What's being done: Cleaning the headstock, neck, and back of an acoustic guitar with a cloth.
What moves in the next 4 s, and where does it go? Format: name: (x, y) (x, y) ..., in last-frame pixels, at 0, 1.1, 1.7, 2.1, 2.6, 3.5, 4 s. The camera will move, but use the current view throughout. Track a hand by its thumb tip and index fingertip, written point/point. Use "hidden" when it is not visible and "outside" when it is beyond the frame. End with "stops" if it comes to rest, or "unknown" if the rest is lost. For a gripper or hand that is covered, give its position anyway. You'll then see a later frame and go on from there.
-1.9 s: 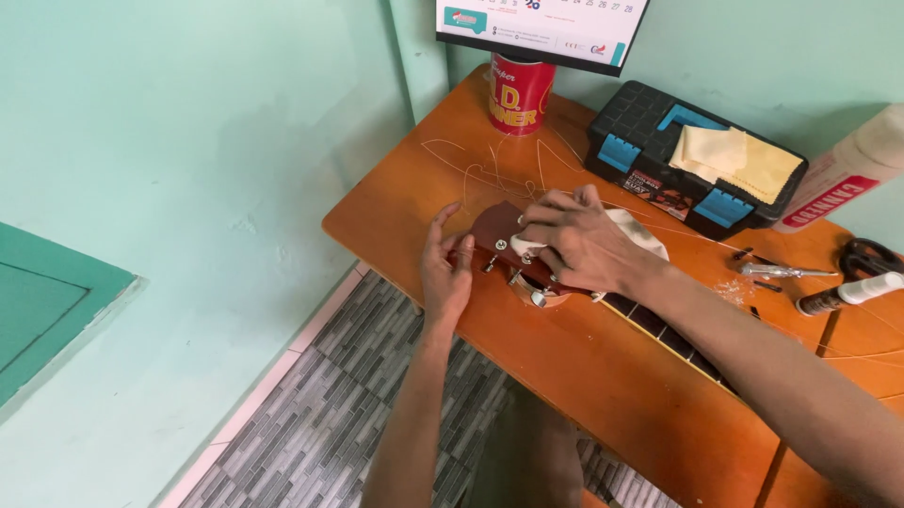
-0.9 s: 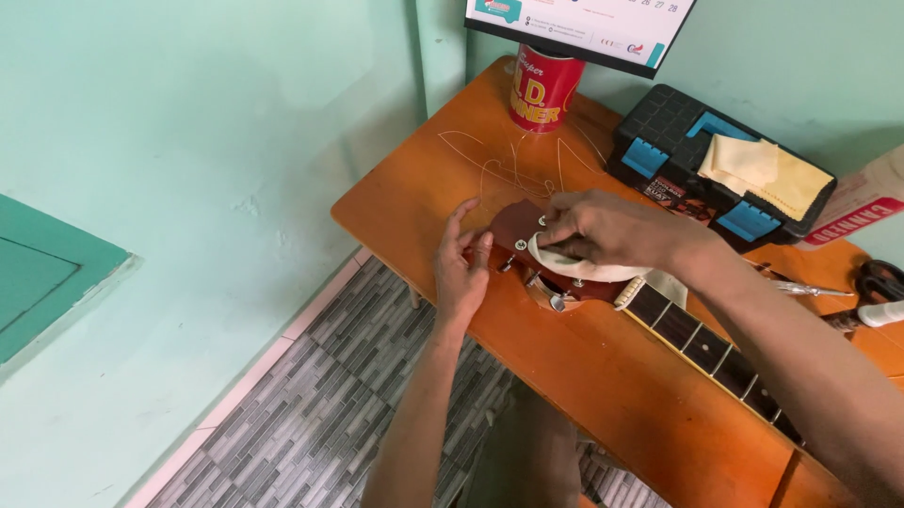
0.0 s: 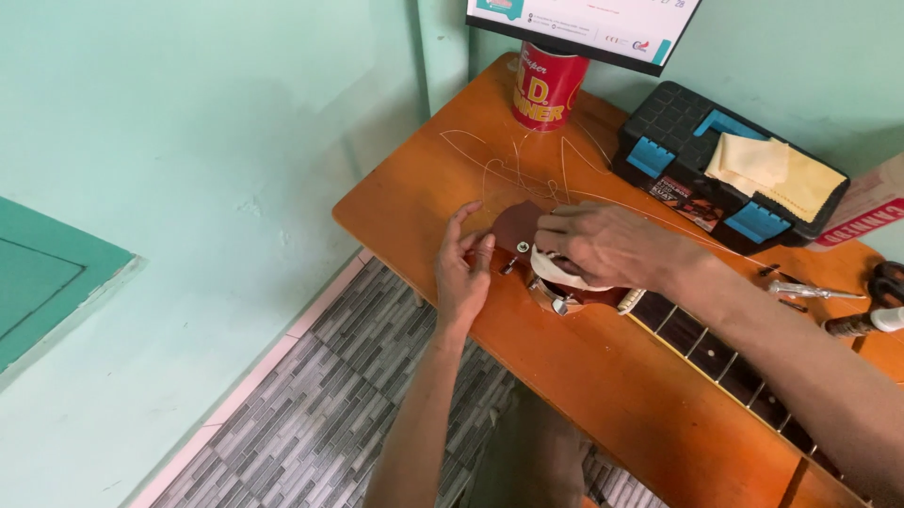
off-white cleaning cloth: (562, 274) (555, 277) (624, 242) (576, 250) (606, 256) (578, 258) (618, 247)
right hand: (555, 261)/(550, 256) (561, 262)/(570, 261) (606, 209)/(584, 188) (550, 214)/(554, 212) (586, 231)/(562, 216) (543, 220)/(555, 226) (609, 233)/(592, 219)

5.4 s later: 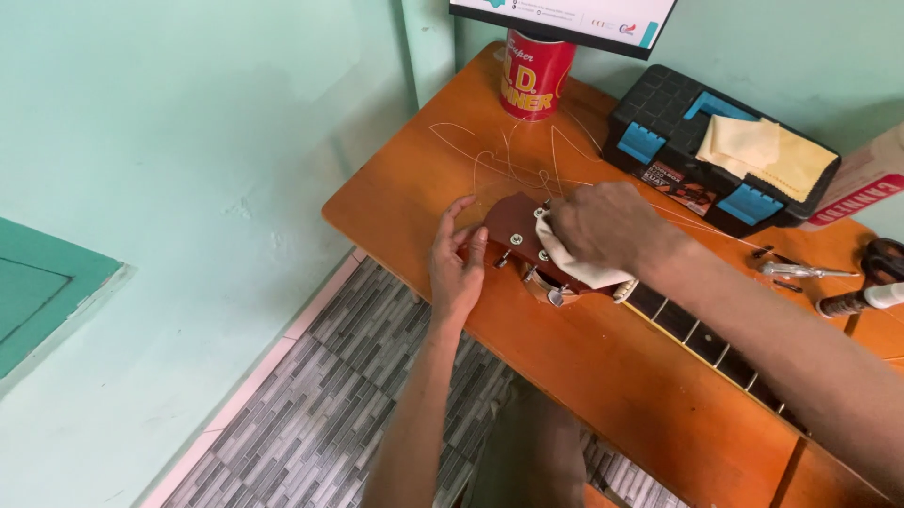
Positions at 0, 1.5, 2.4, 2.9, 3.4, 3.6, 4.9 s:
off-white cleaning cloth: (576, 265) (619, 283) (613, 282) (615, 242) (561, 272) (557, 273) (566, 286)
acoustic guitar: (699, 340) (722, 355) (717, 348) (701, 332) (695, 340) (695, 342) (682, 341)
right hand: (544, 242)/(572, 235) (610, 252)/(614, 246) (599, 266)/(618, 247) (614, 234)/(613, 224) (503, 247)/(511, 232) (493, 244)/(512, 236) (510, 244)/(523, 231)

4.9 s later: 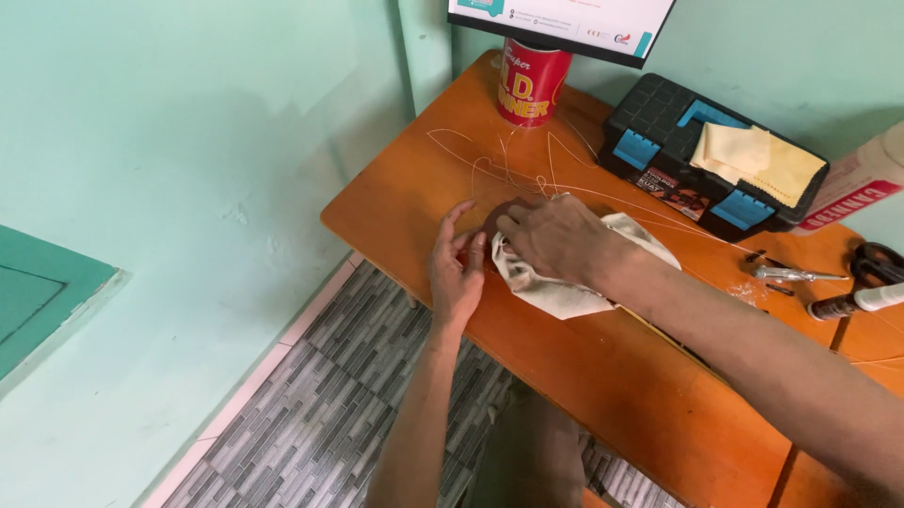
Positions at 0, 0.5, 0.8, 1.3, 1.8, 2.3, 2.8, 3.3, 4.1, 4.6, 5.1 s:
off-white cleaning cloth: (565, 289) (569, 289) (611, 261) (580, 269) (691, 221) (737, 302) (732, 330) stops
acoustic guitar: (678, 344) (504, 215) (499, 215) outside outside outside outside outside (853, 419) (859, 398) (877, 434)
roll of tan tape: (549, 295) (549, 295) (549, 295) (549, 295) (549, 295) (549, 295) (549, 295) (549, 295) (549, 295) (504, 243) (484, 264)
left hand: (479, 239)/(474, 202) (479, 239)/(474, 203) (481, 238)/(476, 202) (475, 240)/(467, 205) (464, 236)/(451, 205) (465, 239)/(454, 214) (463, 271)/(461, 255) (739, 436)/(813, 402) (732, 408)/(776, 429) (516, 278)/(526, 266) (548, 358)/(551, 318)
right hand: (510, 248)/(522, 236) (525, 243)/(534, 248) (515, 243)/(522, 246) (539, 196)/(552, 212) (781, 160)/(760, 181) (832, 306)/(826, 321) (867, 466)/outside (843, 491)/outside outside outside outside

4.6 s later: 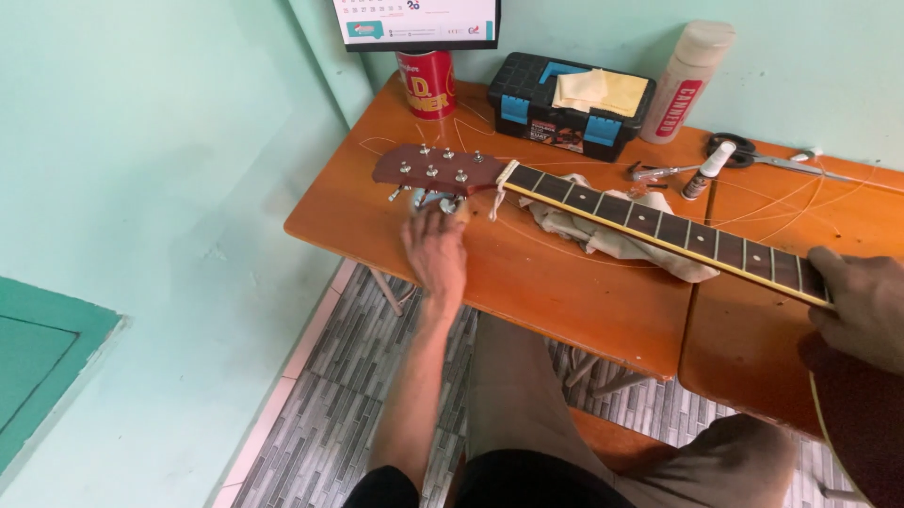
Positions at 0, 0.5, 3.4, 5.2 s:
acoustic guitar: (770, 265) (773, 278) (757, 340) (729, 314)
roll of tan tape: (439, 207) (386, 186) (378, 186) (378, 186)
left hand: (457, 233)/(461, 220) (447, 234)/(440, 205) (673, 311)/(692, 296) (670, 321)/(678, 299)
right hand: (816, 309)/(820, 274) (810, 310)/(834, 291) outside unknown

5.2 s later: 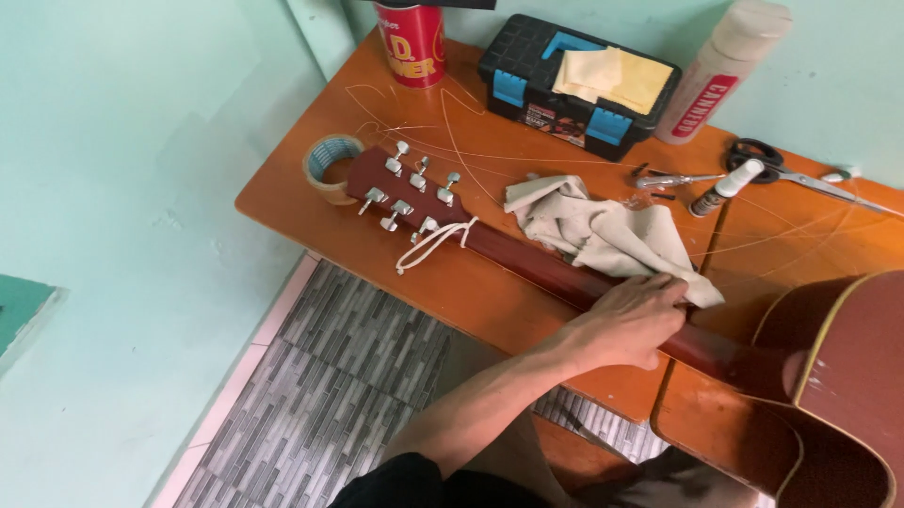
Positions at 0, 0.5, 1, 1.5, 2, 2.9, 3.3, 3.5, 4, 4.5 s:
small spray bottle with white top: (726, 188) (726, 188) (726, 188) (724, 185) (723, 190) (615, 268) (620, 273) (622, 276) (619, 293) (556, 253)
left hand: (647, 354)/(660, 329) (646, 350)/(658, 329) (648, 354)/(675, 319) (482, 274)/(482, 257) (463, 278)/(465, 271) (573, 280)/(570, 237) (611, 240)/(631, 228) (596, 226)/(618, 223) (490, 262)/(501, 256) (509, 281)/(508, 273)

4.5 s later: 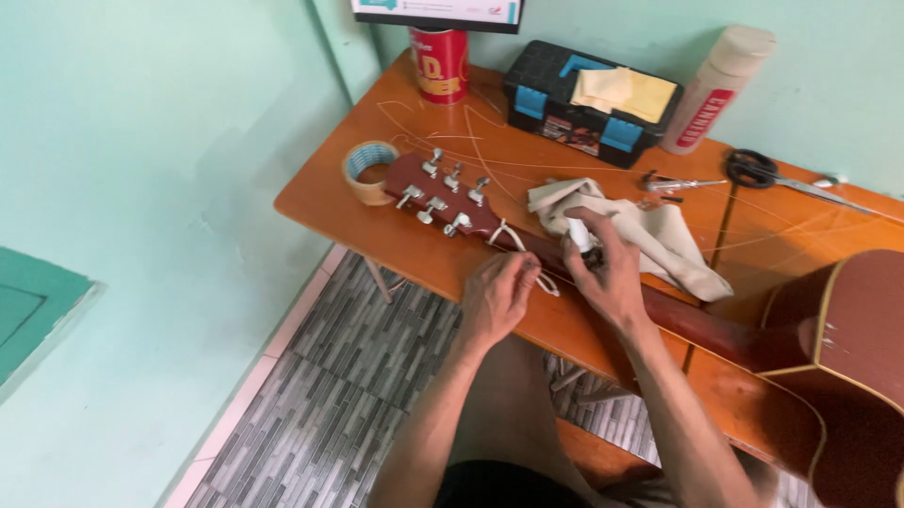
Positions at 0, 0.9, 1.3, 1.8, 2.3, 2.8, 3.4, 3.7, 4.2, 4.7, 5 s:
small spray bottle with white top: (583, 241) (487, 199) (467, 180) (591, 234) (587, 257) (584, 268) (593, 301) (595, 298) (608, 283) (680, 314) (709, 341)
left hand: (538, 270)/(535, 265) (537, 276)/(532, 277) (533, 277)/(525, 282) (530, 277)/(529, 278) (481, 258)/(488, 259) (497, 256)/(498, 252) (578, 271)/(582, 261) (592, 279)/(591, 270) (503, 259)/(504, 253) (512, 259)/(511, 253) (512, 258)/(513, 254)
right hand: (568, 241)/(571, 210) (478, 203)/(463, 173) (462, 189)/(446, 165) (575, 235)/(571, 197) (576, 265)/(567, 234) (572, 279)/(572, 232) (584, 309)/(605, 253) (582, 310)/(600, 249) (602, 290)/(598, 263) (669, 314)/(669, 283) (699, 342)/(706, 310)

